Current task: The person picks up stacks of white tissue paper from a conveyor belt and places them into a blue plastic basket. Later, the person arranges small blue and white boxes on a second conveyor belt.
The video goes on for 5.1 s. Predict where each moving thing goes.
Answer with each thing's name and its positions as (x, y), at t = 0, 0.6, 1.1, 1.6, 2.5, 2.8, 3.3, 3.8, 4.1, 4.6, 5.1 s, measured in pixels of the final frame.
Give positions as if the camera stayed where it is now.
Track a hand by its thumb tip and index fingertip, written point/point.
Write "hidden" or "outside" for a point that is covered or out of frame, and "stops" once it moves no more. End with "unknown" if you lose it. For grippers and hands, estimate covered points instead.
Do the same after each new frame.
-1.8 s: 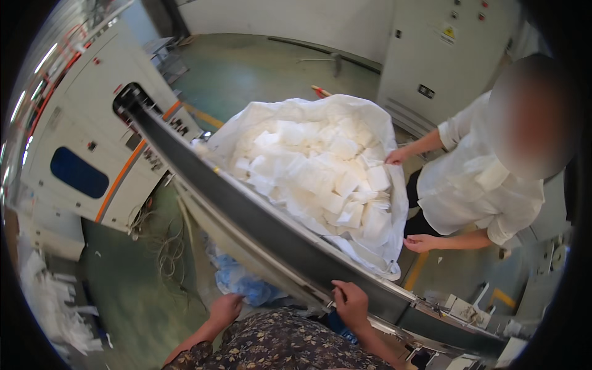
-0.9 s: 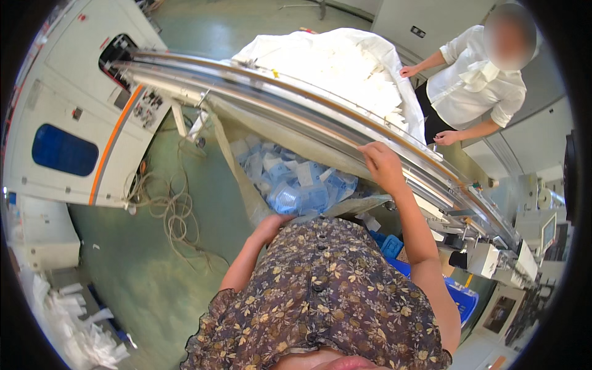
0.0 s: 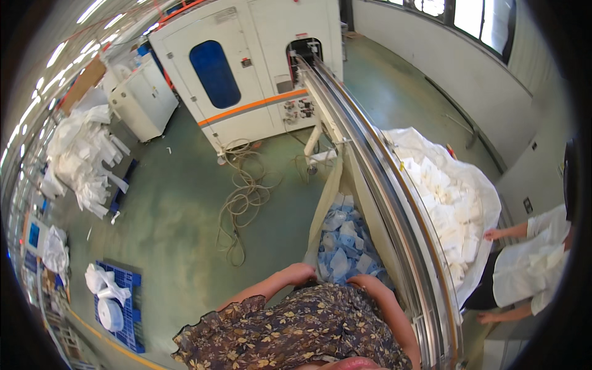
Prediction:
white tissue stack: hidden hidden (339, 86) (373, 145) (499, 279) (488, 259) (481, 256) (489, 253) (468, 237) (457, 240) (448, 240)
left hand: (304, 281)/(315, 280) (303, 303)/(315, 289) (329, 255)/(340, 249) (366, 135)/(357, 123) (481, 280)/(486, 263) (465, 267)/(481, 231) (456, 246)/(465, 233) (401, 178)/(407, 173) (444, 255)/(465, 244) (446, 271)/(467, 258) (390, 208)/(400, 202)
right hand: (354, 285)/(348, 283) (448, 263)/(460, 258) (443, 269)/(449, 259) (425, 278)/(423, 275) (504, 300)/(494, 283) (461, 299)/(499, 256) (474, 268)/(490, 259) (481, 272)/(504, 257) (458, 257)/(482, 241) (450, 258)/(472, 244) (454, 264)/(468, 253)

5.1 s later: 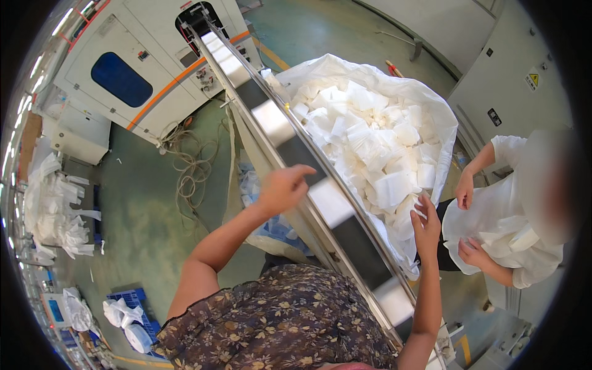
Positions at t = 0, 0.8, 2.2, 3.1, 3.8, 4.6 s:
white tissue stack: (211, 41) (296, 156) (442, 223) (421, 213) (415, 220) hidden
left hand: (302, 183)/(312, 170) (309, 162)/(318, 151) (383, 190)/(380, 128) (380, 198)/(410, 190) (379, 198)/(405, 190) (338, 182)/(346, 172)
right hand: (410, 215)/(424, 196) (331, 266)/(335, 243) (392, 236)/(427, 220) (408, 225)/(391, 212) (393, 226)/(380, 212) (394, 199)/(401, 188)

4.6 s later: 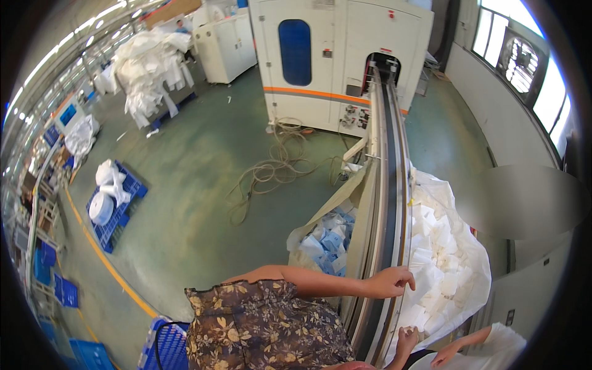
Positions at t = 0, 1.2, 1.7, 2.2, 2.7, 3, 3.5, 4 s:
white tissue stack: hidden hidden hidden (391, 122) (375, 268) (370, 362) (414, 348) (414, 297)
left hand: (398, 289)/(408, 287) (240, 272)/(272, 265) (231, 252)/(268, 254) (352, 148)/(358, 140) (369, 270)/(375, 262) (361, 355)/(361, 355) (389, 340)/(427, 329) (430, 281)/(418, 270)
right hand: (403, 326)/(414, 322) (415, 329)/(414, 331) (417, 335)/(413, 341) (371, 319)/(372, 314) (382, 290)/(372, 288) outside/(361, 364) outside/(426, 350) (423, 309)/(409, 304)

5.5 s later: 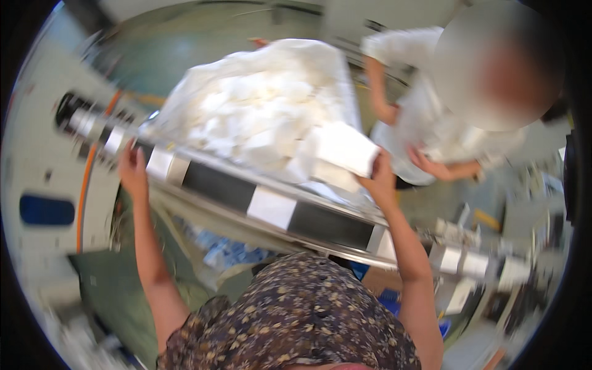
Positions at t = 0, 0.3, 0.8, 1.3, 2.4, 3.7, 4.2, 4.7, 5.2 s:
white tissue stack: (344, 154) (339, 152) (326, 149) hidden hidden hidden hidden hidden hidden
white tissue stack: hidden (93, 126) (93, 126) (259, 215) (273, 277) (321, 229) (329, 231) (334, 224) hidden
left hand: (142, 153)/(140, 142) (336, 211)/(362, 178) (318, 224)/(335, 201) (261, 213)/(252, 199) (271, 239)/(258, 193) (300, 207)/(320, 175) (305, 211)/(329, 181) (294, 198)/(292, 170) (289, 209)/(289, 191)
right hand: (354, 172)/(371, 147) (347, 177)/(372, 144) (337, 163)/(356, 135) (351, 215)/(348, 193) (331, 275)/(313, 198) (327, 198)/(307, 194) (331, 202)/(310, 195) (335, 200)/(316, 196) (340, 147)/(340, 148)

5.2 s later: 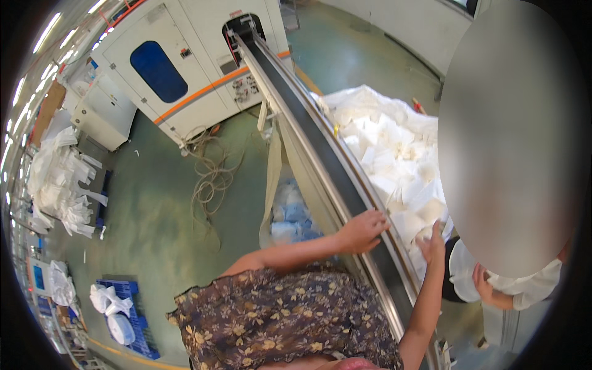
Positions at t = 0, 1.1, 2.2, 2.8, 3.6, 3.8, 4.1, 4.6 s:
white tissue stack: hidden (258, 42) (353, 191) (465, 291) (462, 242) (461, 239) (460, 245) (442, 238)
left hand: (378, 238)/(391, 225) (372, 238)/(391, 231) (338, 187)/(325, 176) (408, 287)/(431, 275) (404, 245)/(433, 225) (409, 261)/(436, 259) (406, 264)/(433, 264) (407, 273)/(427, 269)
right hand: (438, 224)/(434, 227) (417, 253)/(418, 248) (373, 227)/(366, 228) (454, 328)/(451, 294) (416, 253)/(443, 241) (416, 250)/(441, 245) (413, 253)/(436, 252) (416, 263)/(436, 261)

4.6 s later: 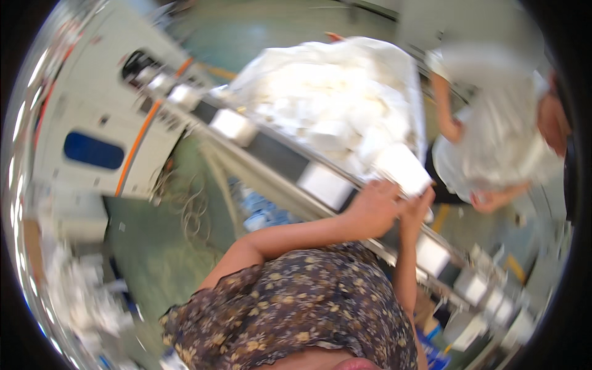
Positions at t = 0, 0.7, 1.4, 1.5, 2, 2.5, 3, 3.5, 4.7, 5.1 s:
white tissue stack: (401, 170) (411, 176) hidden hidden hidden hidden hidden hidden hidden hidden
white tissue stack: hidden (184, 80) (257, 136) (286, 157) (349, 200) (376, 201) (398, 226) hidden hidden hidden
left hand: (393, 214)/(413, 200) (365, 225)/(384, 218) (260, 135)/(248, 128) (286, 159)/(281, 149) (344, 203)/(346, 193) (361, 203)/(359, 173) (327, 155)/(329, 151) (339, 181)/(334, 185) (339, 174)/(344, 158) (339, 174)/(344, 159)
right hand: (402, 194)/(422, 182) (395, 192)/(419, 180) (419, 183)/(422, 168) (418, 201)/(422, 183) (384, 232)/(387, 218) (395, 204)/(381, 190) (410, 209)/(413, 187) (395, 182)/(401, 172) (395, 176)/(396, 171) (395, 178)/(396, 173)

